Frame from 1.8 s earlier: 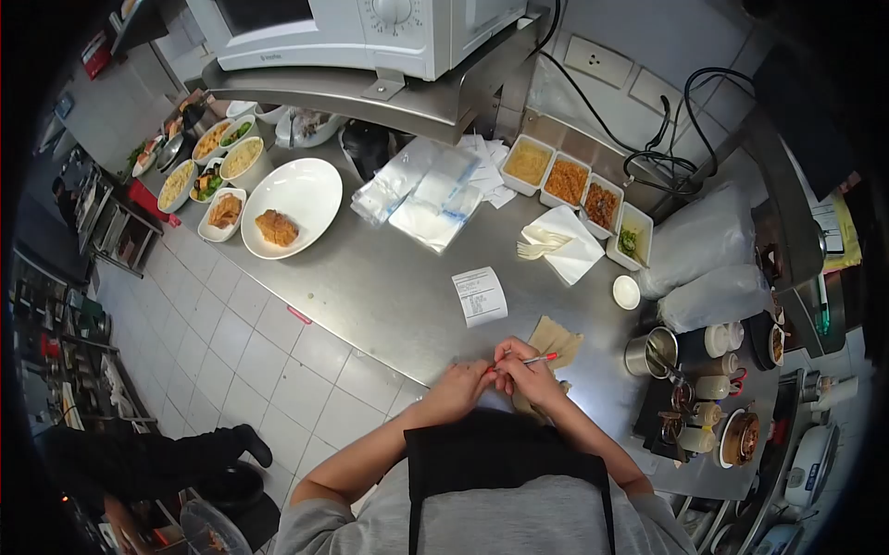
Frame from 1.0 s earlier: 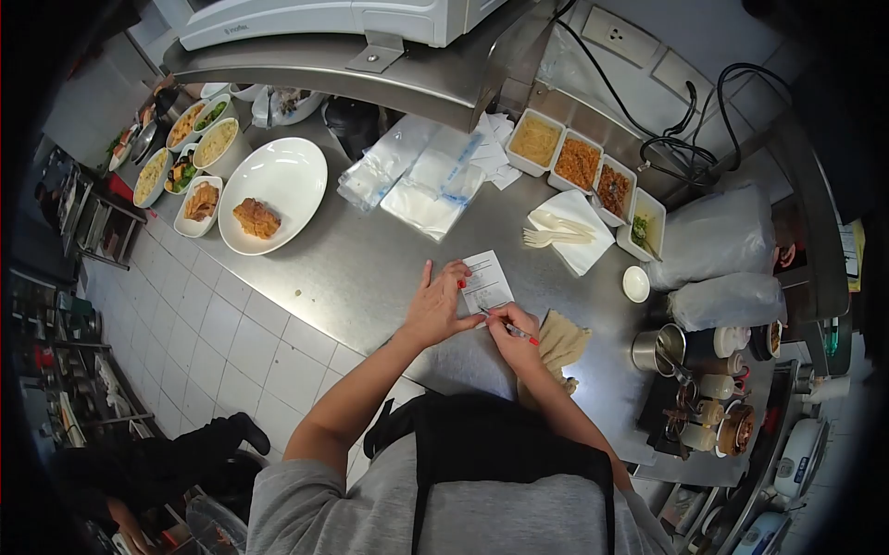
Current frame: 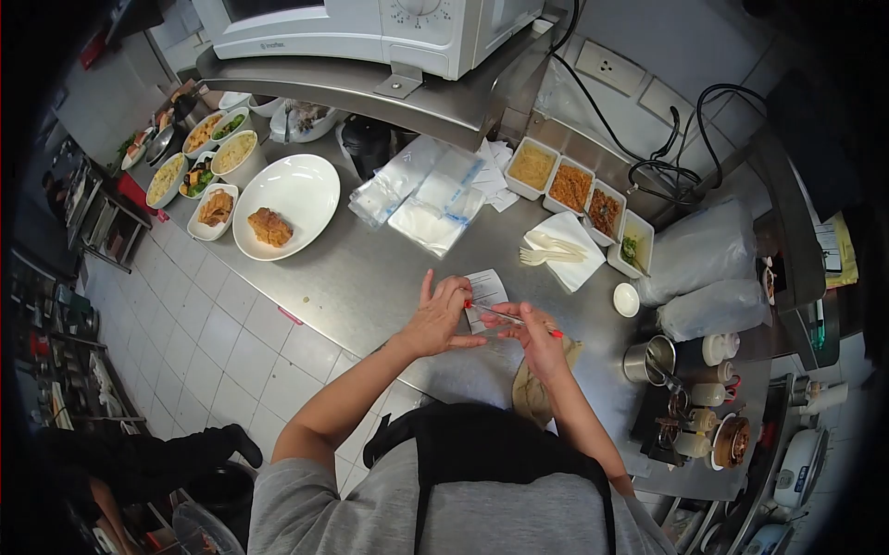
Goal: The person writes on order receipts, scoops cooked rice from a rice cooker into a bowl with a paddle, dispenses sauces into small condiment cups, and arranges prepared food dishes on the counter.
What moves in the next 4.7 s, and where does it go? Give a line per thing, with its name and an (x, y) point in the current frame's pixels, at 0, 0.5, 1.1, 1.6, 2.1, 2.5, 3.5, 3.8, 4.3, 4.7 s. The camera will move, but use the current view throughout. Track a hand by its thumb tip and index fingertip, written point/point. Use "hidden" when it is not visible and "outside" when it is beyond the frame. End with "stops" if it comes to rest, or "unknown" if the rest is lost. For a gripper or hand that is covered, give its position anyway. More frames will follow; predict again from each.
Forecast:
white order receipt: (486, 298) (483, 302) (624, 223) hidden hidden hidden hidden hidden hidden hidden
red ballpoint pen: (520, 321) (505, 396) (606, 333) (609, 331) (604, 328) (602, 337) (615, 334) (615, 334) (611, 328) (604, 324)
red pen cap: (468, 302) (544, 308) (612, 313) (609, 312) (605, 310) (603, 316) (616, 316) (616, 316) (612, 313) (606, 311)
left hand: (483, 342)/(468, 298) (470, 384)/(471, 375) (578, 245)/(588, 211) unknown
right hand: (526, 303)/(495, 309) (480, 383)/(472, 378) (607, 359)/(603, 339) (597, 369)/(599, 352) (596, 369)/(600, 351) (596, 367)/(599, 347) (559, 369)/(562, 364) (567, 367)/(571, 367) (588, 352)/(595, 338) (600, 354)/(603, 343)

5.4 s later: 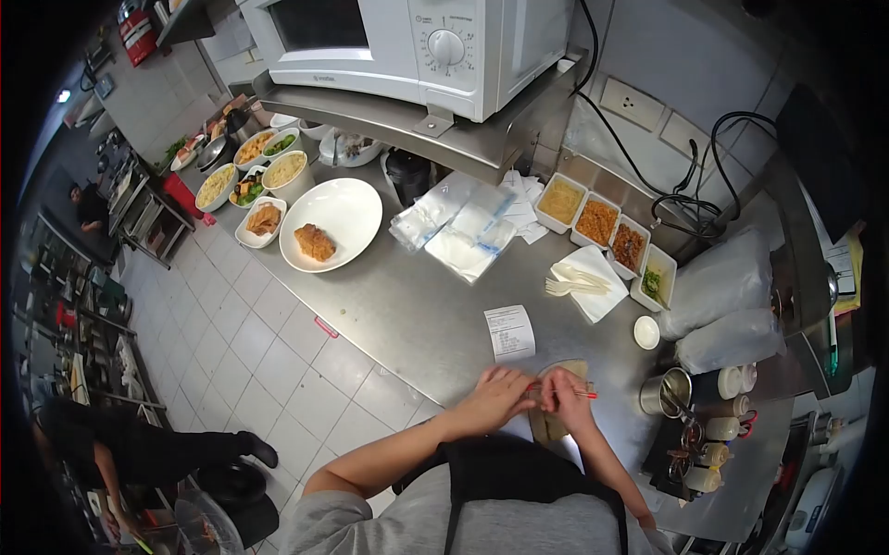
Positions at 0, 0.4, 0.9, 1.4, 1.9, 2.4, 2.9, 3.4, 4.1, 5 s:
white order receipt: (510, 333) (510, 333) (506, 323) (508, 327) (509, 324) (512, 331) (681, 266) hidden hidden hidden
red ballpoint pen: (572, 393) (569, 363) (534, 373) (555, 360) (545, 359) (545, 414) (645, 372) stops
red pen cap: (539, 345) (482, 345) (488, 331) (488, 331) (501, 365) (512, 397) (650, 356) stops
left hand: (530, 404)/(534, 382) (494, 367)/(485, 350) (500, 357)/(491, 325) (502, 360)/(491, 326) (508, 372)/(502, 342) (514, 411)/(520, 394) (638, 289)/(648, 260) unknown
right hand: (552, 378)/(546, 388) (562, 346)/(553, 340) (511, 357)/(514, 356) (538, 347)/(538, 344) (531, 337)/(513, 342) (532, 400)/(528, 399) (616, 393)/(627, 373) (555, 408)/(559, 390) stops

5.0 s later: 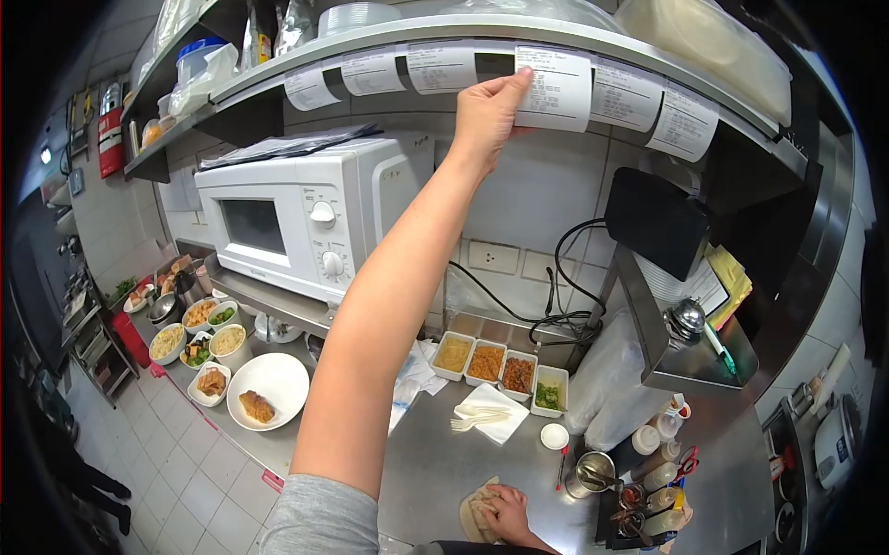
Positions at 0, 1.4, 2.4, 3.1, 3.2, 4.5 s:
round bowl of egg fried rice: (167, 343) (167, 343) (167, 343) (167, 343) (166, 343) (207, 415)
left hand: (527, 70)/(537, 85) (482, 220)/(476, 186) (236, 470)/(215, 467) (167, 360)/(177, 367) (171, 354)/(180, 358) (180, 346)/(186, 349)
right hand: (482, 511)/(486, 504) (483, 509)/(491, 505) (484, 497)/(488, 495) (269, 450)/(267, 443) (262, 441)/(257, 434) (237, 396)/(240, 405)

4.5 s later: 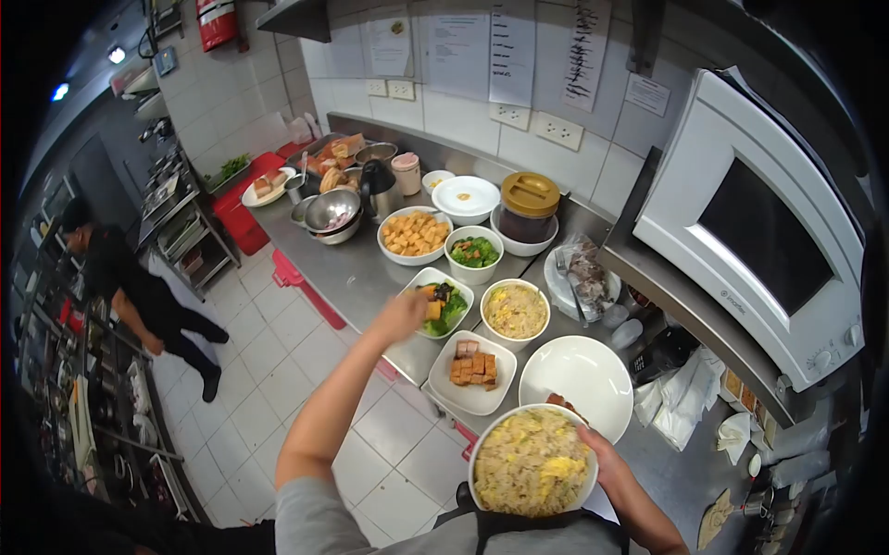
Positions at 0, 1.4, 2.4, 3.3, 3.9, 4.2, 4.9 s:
round bowl of egg fried rice: (533, 463) (689, 509) (680, 498) outside (772, 545) (782, 533) (792, 517)
square bowl of vegetables and tofu: (438, 304) (422, 338) (636, 492) (715, 472) (769, 507) (788, 519) hidden
left hand: (429, 315)/(430, 313) (425, 388)/(415, 371) (626, 521)/(617, 501) (699, 491)/(703, 477) unknown
right hand: (580, 428)/(559, 428) (710, 531)/(707, 518) (715, 492)/(709, 496) outside unknown

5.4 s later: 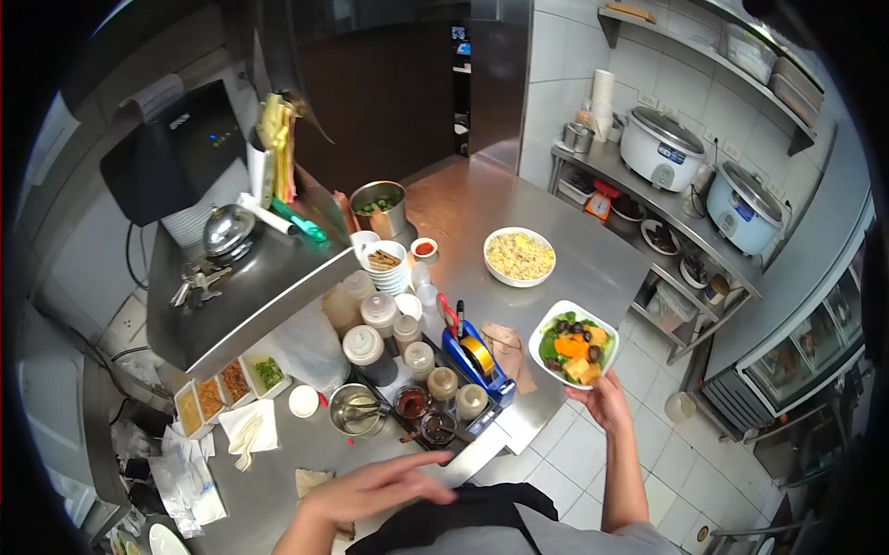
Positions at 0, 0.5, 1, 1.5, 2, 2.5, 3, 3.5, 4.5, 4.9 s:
round bowl of egg fried rice: (520, 257) (520, 257) (520, 257) (520, 257) (520, 257) (520, 257) (520, 257) (520, 257) (512, 241) (501, 227)
square bowl of vegetables and tofu: (574, 345) (547, 316) stops
square dish of crispy pork: outside outside outside outside outside outside (638, 414) (616, 294) (577, 276) (575, 248)
left hand: (418, 483)/(443, 452) (260, 538)/(271, 520) outside outside outside outside/(488, 537) (577, 450)/(577, 429) (565, 323)/(553, 306) (501, 257)/(497, 260) (516, 304)/(510, 305)
right hand: (591, 379)/(586, 356) (557, 339)/(547, 337) (304, 490)/(308, 484) (312, 515)/(304, 504) (294, 543)/(293, 529) (583, 508)/(542, 511) (680, 401)/(648, 402) (643, 291)/(626, 295) (590, 258)/(583, 263) (592, 237)/(585, 242)

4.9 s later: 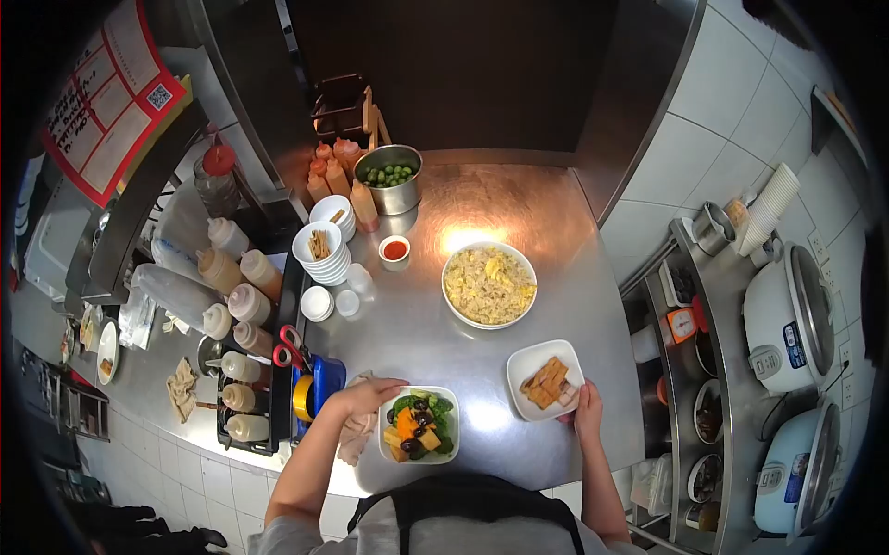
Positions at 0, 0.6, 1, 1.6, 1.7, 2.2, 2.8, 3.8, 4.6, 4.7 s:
square bowl of vegetables and tofu: (418, 426) (455, 377) (462, 366) stops
square dish of crispy pork: (546, 380) (537, 358) stops
pinkish beige wiping cloth: (357, 427) (357, 427) (365, 408) (531, 443) (580, 426) (607, 408) (614, 398) stops
small white sauce cup: (317, 302) (317, 302) (317, 302) (317, 302) (317, 302) (316, 302) (416, 329) stops
squeeze bottle of tan sauce: (219, 269) (219, 269) (219, 269) (219, 269) (219, 269) (219, 269) (219, 269) hidden (377, 396) (381, 395)
left hand: (400, 386)/(407, 379) (427, 347)/(435, 336) (377, 428)/(372, 403) (378, 346)/(376, 333) (343, 317)/(340, 309) (332, 304)/(328, 305) (419, 375)/(414, 341) (102, 245)/(93, 212) stops
right hand: (585, 384)/(577, 379) (581, 372)/(568, 365) (571, 400)/(564, 398) (541, 439)/(536, 424) (588, 422)/(589, 406) (619, 401)/(621, 385) (561, 359)/(584, 330) (192, 282)/(198, 248) (366, 361)/(365, 371) (380, 361)/(368, 372)

